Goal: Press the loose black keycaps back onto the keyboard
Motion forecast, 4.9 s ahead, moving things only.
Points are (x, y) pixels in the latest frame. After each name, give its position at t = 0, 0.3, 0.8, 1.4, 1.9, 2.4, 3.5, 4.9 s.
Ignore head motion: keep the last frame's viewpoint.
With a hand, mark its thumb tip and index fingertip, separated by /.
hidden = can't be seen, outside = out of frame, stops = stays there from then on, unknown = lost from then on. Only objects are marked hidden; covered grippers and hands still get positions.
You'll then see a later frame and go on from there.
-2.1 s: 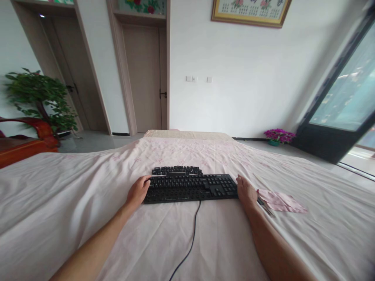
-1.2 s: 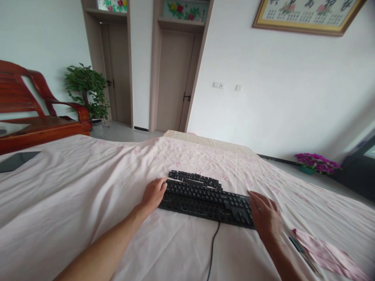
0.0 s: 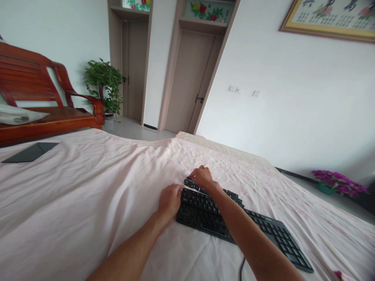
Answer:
wide black keycap: hidden hidden (189, 177) (186, 173) (187, 185) (197, 207) (204, 206) (207, 206)
left hand: (179, 191)/(185, 187) (179, 192)/(185, 189) (180, 192)/(185, 188) (180, 184)/(180, 179) (189, 185)/(187, 185) (173, 177)/(172, 178) (205, 203)/(201, 198) (204, 205)/(203, 204)
right hand: (192, 177)/(190, 177) (193, 177)/(190, 177) (193, 177)/(189, 176) (189, 173)/(187, 173) (190, 186)/(190, 189) (202, 207)/(195, 206) (207, 208)/(202, 205) (210, 207)/(206, 204)

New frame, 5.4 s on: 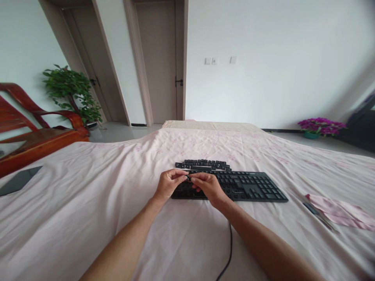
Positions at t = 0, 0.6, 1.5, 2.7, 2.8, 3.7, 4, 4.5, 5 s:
wide black keycap: (189, 177) (179, 186) (177, 182) stops
left hand: (186, 176)/(187, 173) (169, 170)/(171, 169) stops
right hand: (191, 179)/(189, 178) (181, 187)/(178, 187) (178, 183)/(176, 183) (179, 185)/(178, 188) (180, 187)/(179, 190) (191, 160)/(185, 160) (192, 159)/(185, 160) (193, 159)/(186, 159) (188, 158)/(186, 159)

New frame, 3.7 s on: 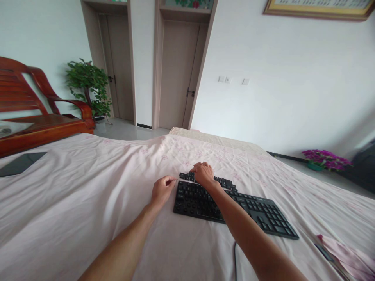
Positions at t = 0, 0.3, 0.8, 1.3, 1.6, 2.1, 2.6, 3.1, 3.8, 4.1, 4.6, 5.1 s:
small black keycap: hidden hidden hidden hidden (191, 172) (190, 169) (188, 194) (187, 196) stops
right hand: (197, 173)/(191, 172) (198, 172)/(191, 172) (199, 172)/(192, 171) (194, 170)/(191, 171) (192, 172)/(191, 171) (191, 169)/(190, 168) (189, 195)/(188, 194) (187, 199)/(188, 199) (188, 199)/(190, 204) (189, 199)/(189, 204) (189, 207)/(187, 206) (196, 193)/(192, 197)

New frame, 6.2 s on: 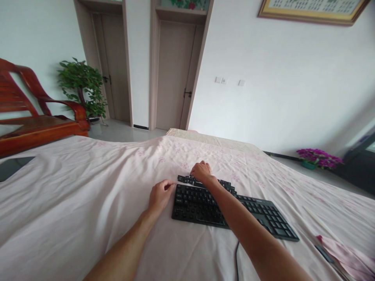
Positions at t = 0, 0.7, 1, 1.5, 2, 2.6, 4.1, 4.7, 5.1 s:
small black keycap: (192, 174) (191, 177) (193, 199) (192, 201) (191, 202) (191, 204) hidden hidden hidden
right hand: (194, 174)/(192, 174) (192, 176)/(190, 176) (194, 201)/(192, 201) (193, 205)/(191, 204) (192, 205)/(191, 205) (194, 209)/(191, 206) (199, 175)/(196, 175) (196, 176)/(196, 175) (196, 176)/(196, 173)

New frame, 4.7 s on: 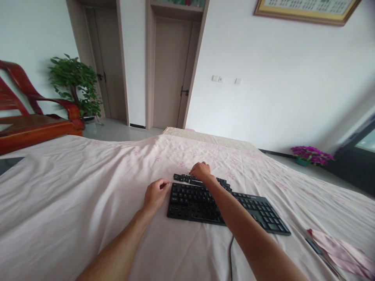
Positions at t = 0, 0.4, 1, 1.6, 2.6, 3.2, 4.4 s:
small black keycap: (191, 173) (190, 173) (192, 199) (192, 202) hidden hidden hidden
right hand: (192, 174)/(192, 173) (192, 174)/(192, 172) (195, 201)/(192, 199) (192, 204)/(193, 207) (204, 184)/(197, 183) (200, 174)/(196, 175) (197, 173)/(195, 171)

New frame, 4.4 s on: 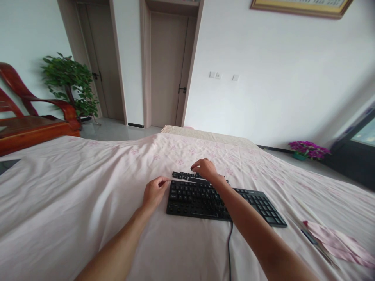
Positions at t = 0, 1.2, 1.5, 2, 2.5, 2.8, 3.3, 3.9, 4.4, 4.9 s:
small black keycap: (192, 169) (196, 198) (195, 199) (195, 199) hidden hidden hidden hidden hidden hidden
small black keycap: hidden hidden hidden hidden hidden hidden (199, 172) (197, 172) (203, 194) (200, 199)
right hand: (195, 170)/(193, 168) (198, 200)/(198, 203) (197, 201)/(199, 205) (201, 205)/(197, 204) (205, 190)/(198, 191) (204, 171)/(200, 171) (201, 171)/(199, 171) (198, 171)/(197, 170) (206, 195)/(204, 193) (201, 200)/(200, 199)

